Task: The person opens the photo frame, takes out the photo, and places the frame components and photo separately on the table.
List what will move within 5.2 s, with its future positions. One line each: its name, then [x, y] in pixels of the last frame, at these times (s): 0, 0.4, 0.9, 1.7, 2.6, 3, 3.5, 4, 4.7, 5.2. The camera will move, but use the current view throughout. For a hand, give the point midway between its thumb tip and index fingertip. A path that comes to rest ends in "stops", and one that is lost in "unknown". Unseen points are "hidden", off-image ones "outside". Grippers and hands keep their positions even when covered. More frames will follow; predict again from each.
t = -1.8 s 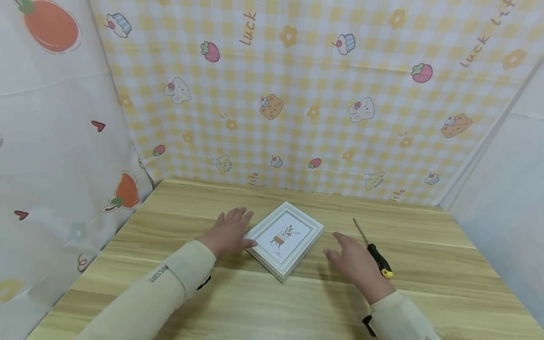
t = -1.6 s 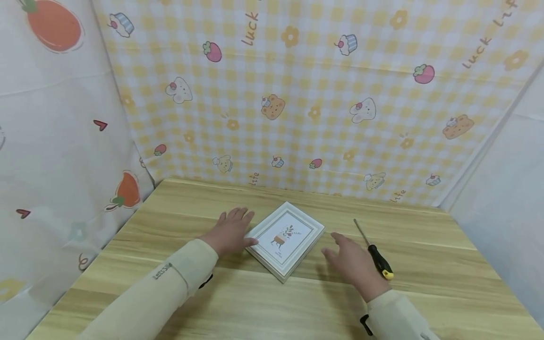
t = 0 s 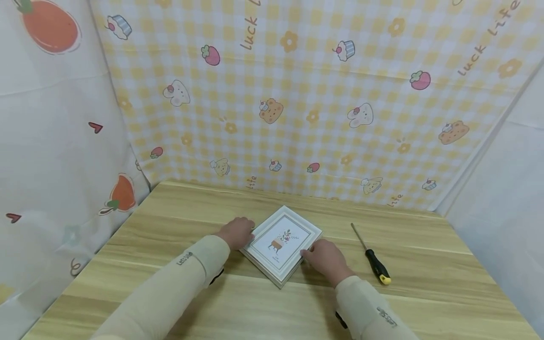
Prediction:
left hand: [249, 235] [248, 237] [249, 241] [251, 241] [254, 241] [255, 246] [256, 243] [258, 242] [258, 249] [258, 248]

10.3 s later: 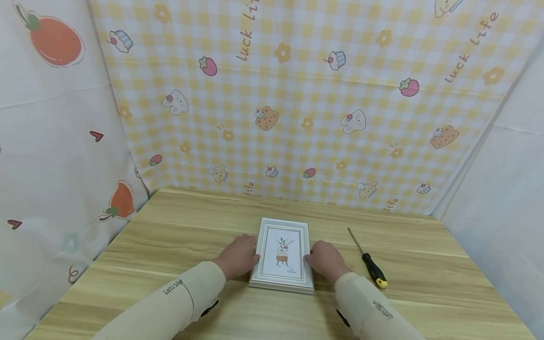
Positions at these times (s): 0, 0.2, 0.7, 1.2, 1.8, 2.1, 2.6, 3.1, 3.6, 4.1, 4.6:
left hand: [254, 252] [253, 254] [252, 260] [255, 261] [255, 263] [255, 264] [257, 261] [263, 264] [265, 264] [269, 266] [272, 264]
right hand: [308, 263] [307, 263] [308, 262] [309, 259] [305, 258] [304, 253] [303, 251] [301, 247] [301, 243] stops

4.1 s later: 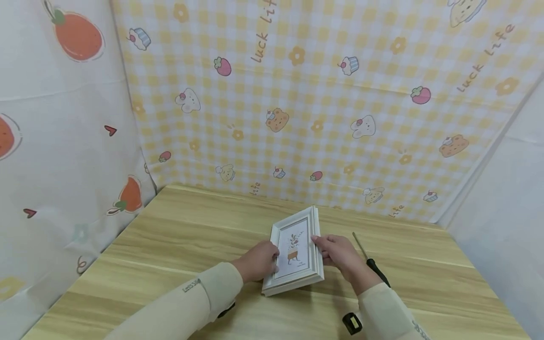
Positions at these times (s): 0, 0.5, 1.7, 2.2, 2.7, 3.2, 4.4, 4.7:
left hand: [275, 266] [278, 265] [291, 265] [296, 264] [300, 260] [295, 222] [296, 224] [291, 225]
right hand: [310, 243] [307, 242] [308, 235] [307, 235] [306, 235] [305, 236] [308, 242] [306, 255]

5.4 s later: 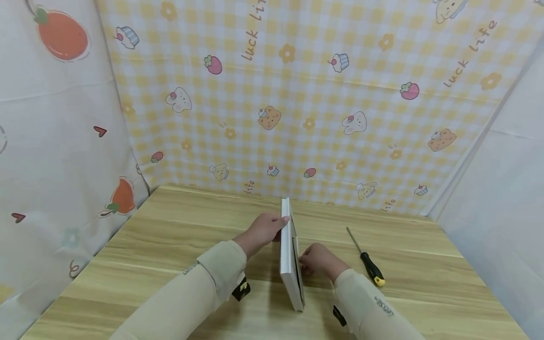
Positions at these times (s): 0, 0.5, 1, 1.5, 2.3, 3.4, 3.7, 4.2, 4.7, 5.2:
left hand: [285, 226] [283, 230] [270, 237] [266, 242] [258, 247] [256, 261] [255, 273] [260, 270] [261, 265] [261, 265]
right hand: [299, 266] [308, 266] [311, 266] [314, 264] [313, 264] [311, 268] [312, 275] [313, 273] stops

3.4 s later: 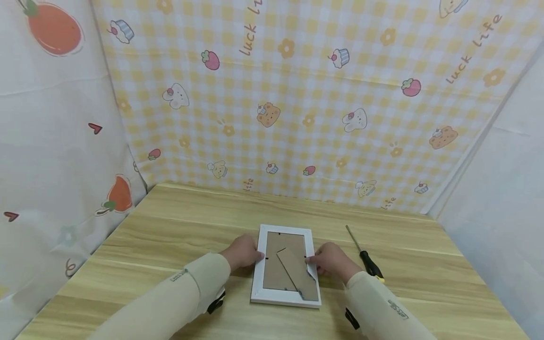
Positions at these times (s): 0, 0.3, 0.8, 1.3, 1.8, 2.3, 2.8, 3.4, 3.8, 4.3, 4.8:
left hand: [254, 260] [254, 272] [258, 269] [260, 264] [259, 264] [258, 265] [261, 252] [271, 258] [282, 266] [288, 275] [294, 280]
right hand: [310, 267] [311, 274] [312, 272] [313, 269] [313, 269] [315, 267] [325, 255] [345, 257] [355, 257] [363, 259] [368, 261]

